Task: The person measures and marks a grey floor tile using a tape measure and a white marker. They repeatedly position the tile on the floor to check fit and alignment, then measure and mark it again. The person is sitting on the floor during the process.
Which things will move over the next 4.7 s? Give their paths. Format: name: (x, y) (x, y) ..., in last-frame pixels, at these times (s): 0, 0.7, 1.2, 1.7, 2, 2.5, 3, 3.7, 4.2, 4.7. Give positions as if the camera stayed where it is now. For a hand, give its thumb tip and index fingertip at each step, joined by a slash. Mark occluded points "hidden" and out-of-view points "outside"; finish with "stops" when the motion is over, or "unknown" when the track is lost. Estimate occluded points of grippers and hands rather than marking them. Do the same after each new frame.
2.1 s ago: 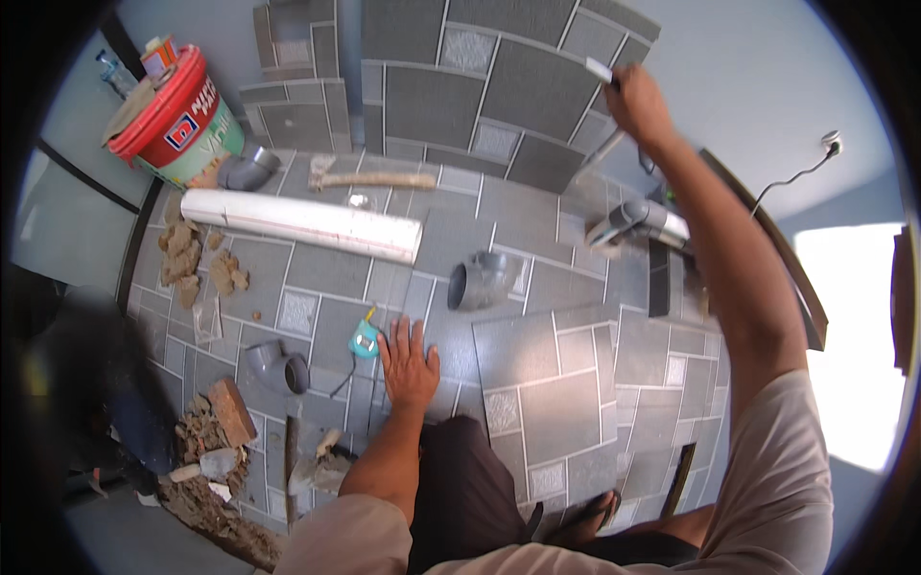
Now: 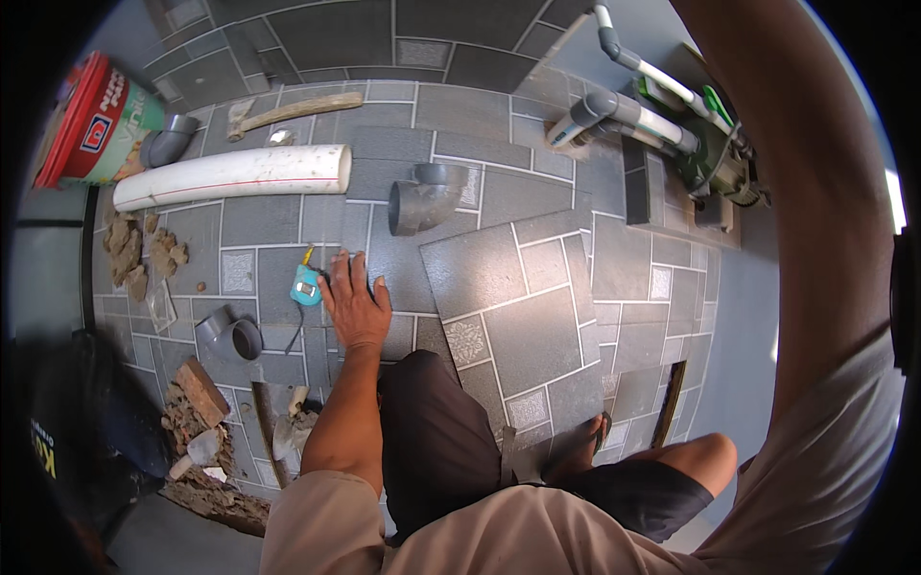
large grey patterned floor tile: hidden (334, 29) (383, 56) (377, 35) (369, 55) (288, 5) (666, 338) (752, 496) outside (617, 351)
white marker pen: hidden hidden hidden hidden hidden outside hidden hidden hidden (710, 330)
grey PVC elbow fitting: (426, 200) (425, 192) (237, 235) (232, 224) stops
left hand: (378, 281)/(358, 256) (427, 217)/(406, 217) (250, 252)/(243, 267) (381, 296)/(365, 275) (383, 293)/(365, 272) (378, 297)/(359, 276) (382, 285)/(366, 265) (396, 314)/(409, 248) (329, 405)/(349, 335) (325, 374)/(329, 351)

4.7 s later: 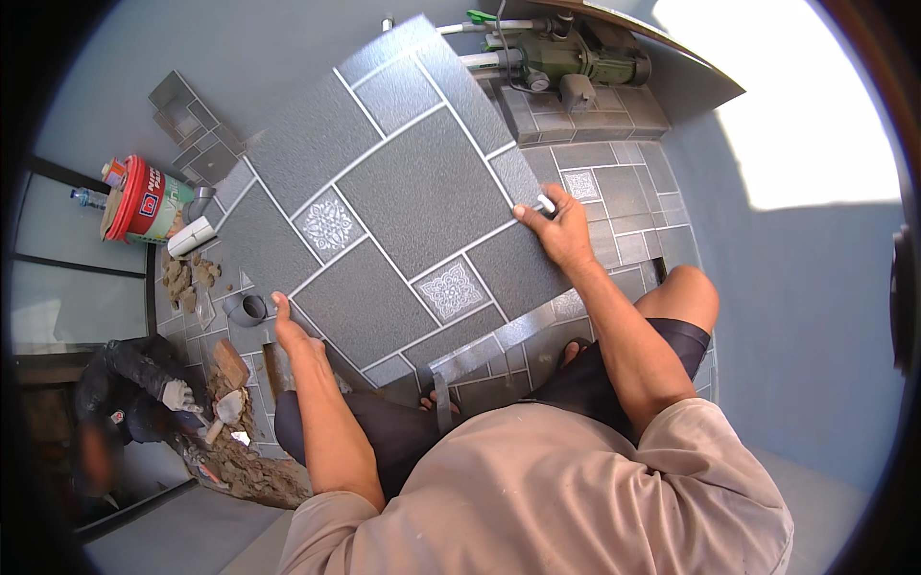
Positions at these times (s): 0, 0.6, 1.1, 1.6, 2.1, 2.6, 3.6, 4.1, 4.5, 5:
large grey patterned floor tile: (386, 218) (392, 269) (401, 277) (400, 272) (405, 275) (403, 276) (401, 274) (402, 277) (401, 278) (409, 289)
white marker pen: (545, 204) (516, 237) (522, 235) (452, 138) (437, 132) (438, 137) (431, 128) (428, 135) (416, 144) (498, 104)
left hand: (279, 290)/(296, 294) (295, 309)/(301, 336) (313, 331)/(324, 357) (319, 331)/(328, 355) (329, 339)/(340, 360) (329, 339)/(340, 362) unknown
right hand: (519, 209)/(528, 200) (510, 249)/(522, 251) (515, 251)/(525, 249) (444, 153)/(448, 154) (439, 143)/(445, 141) (437, 145)/(442, 145) (436, 144)/(442, 150) (441, 145)/(447, 146) (436, 149)/(438, 144) (501, 116)/(504, 115)

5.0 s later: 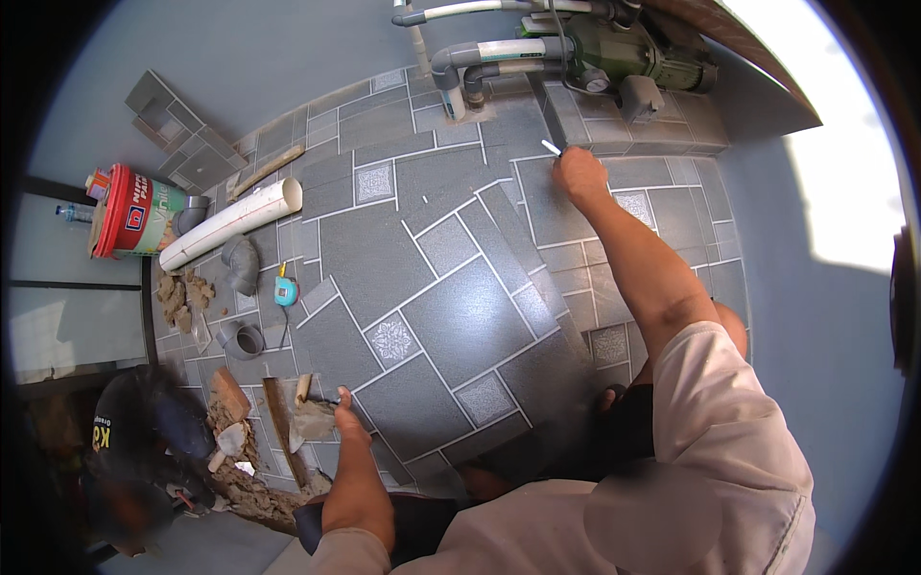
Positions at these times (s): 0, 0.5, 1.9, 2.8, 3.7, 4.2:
white marker pen: (553, 149) (482, 163) (478, 164) (475, 168) (467, 169) (478, 162)
right hand: (555, 166)/(556, 163) (474, 187)/(477, 190) (481, 185)/(480, 188) (476, 186)/(480, 193) (487, 191)/(487, 193) (479, 178)/(490, 184)

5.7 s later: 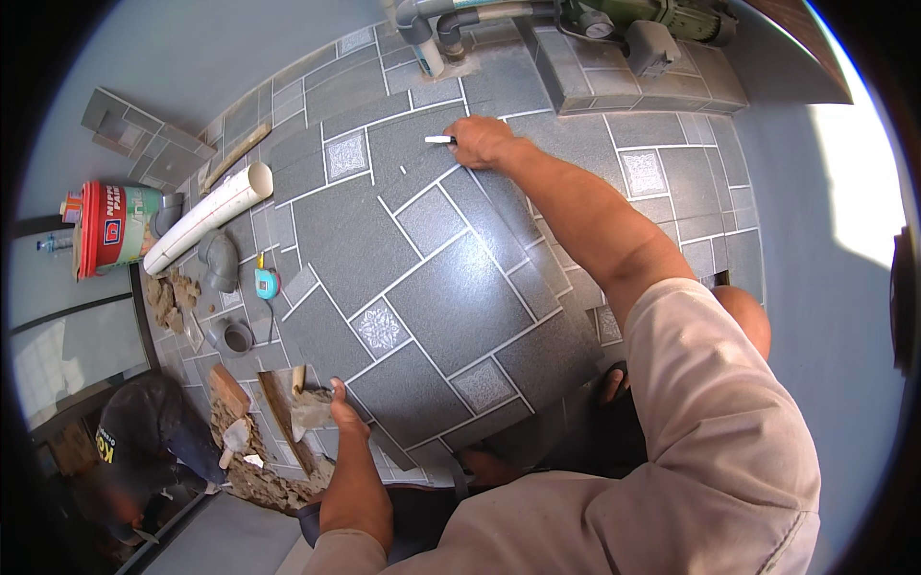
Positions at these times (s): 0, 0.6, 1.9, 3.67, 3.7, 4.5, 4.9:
white marker pen: (440, 139) (596, 198) (611, 360) (597, 364) stops
left hand: (334, 378)/(349, 383) (337, 373)/(346, 387) (325, 354)/(327, 372) (326, 342)/(329, 348) stops
right hand: (454, 147)/(447, 142) (573, 206)/(572, 212) (589, 365)/(586, 368) (574, 374)/(572, 379) stops

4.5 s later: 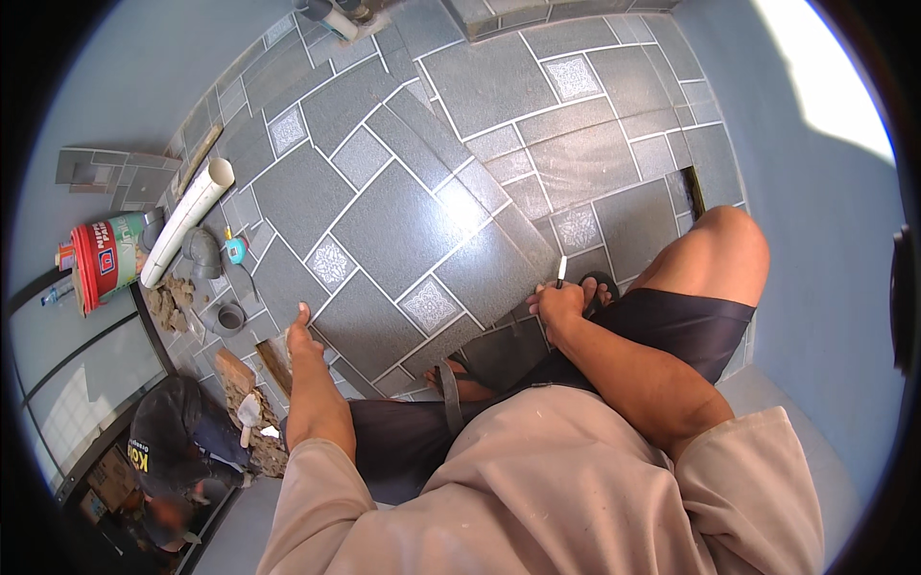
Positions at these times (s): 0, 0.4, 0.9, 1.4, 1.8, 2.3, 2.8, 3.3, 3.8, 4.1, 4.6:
white marker pen: (561, 272) (563, 272) (563, 272) (564, 273) (560, 275) (561, 273) (563, 273) (567, 272) (435, 110) (403, 84) (421, 76)
right hand: (538, 287)/(537, 291) (539, 285)/(539, 289) (539, 286)/(539, 289) (539, 285)/(540, 288) (537, 287)/(539, 290) (536, 287)/(539, 289) (539, 286)/(542, 289) (544, 280)/(545, 288) (415, 105)/(412, 109) (387, 84)/(385, 80) (398, 80)/(395, 83)

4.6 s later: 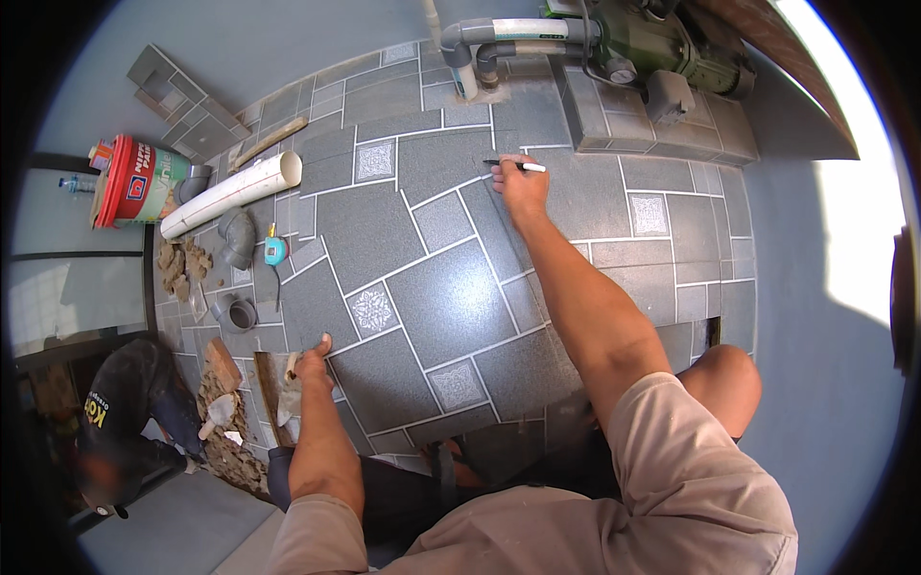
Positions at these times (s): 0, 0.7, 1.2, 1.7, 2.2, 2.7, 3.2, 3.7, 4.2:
large grey patterned floor tile: (414, 309) (417, 309) (422, 305) (426, 305) (424, 307) (424, 316) (423, 303) (385, 276) (149, 156)
white marker pen: (518, 165) (520, 200) (571, 318) (592, 378) (596, 394) (530, 312) (547, 280) (558, 261) hidden
left hand: (327, 337)/(313, 349) (329, 336)/(314, 351) (329, 331)/(316, 352) (330, 329)/(315, 351) (330, 328)/(316, 349) (335, 333)/(322, 354) (309, 346)/(331, 359) (274, 324)/(299, 326) (280, 247)/(296, 249)
right hand: (497, 160)/(492, 162) (504, 204)/(506, 202) (554, 319)/(551, 312) (577, 383)/(576, 378) (581, 399)/(581, 399) (542, 323)/(543, 307) (539, 293)/(554, 291) (528, 272)/(540, 263) unknown

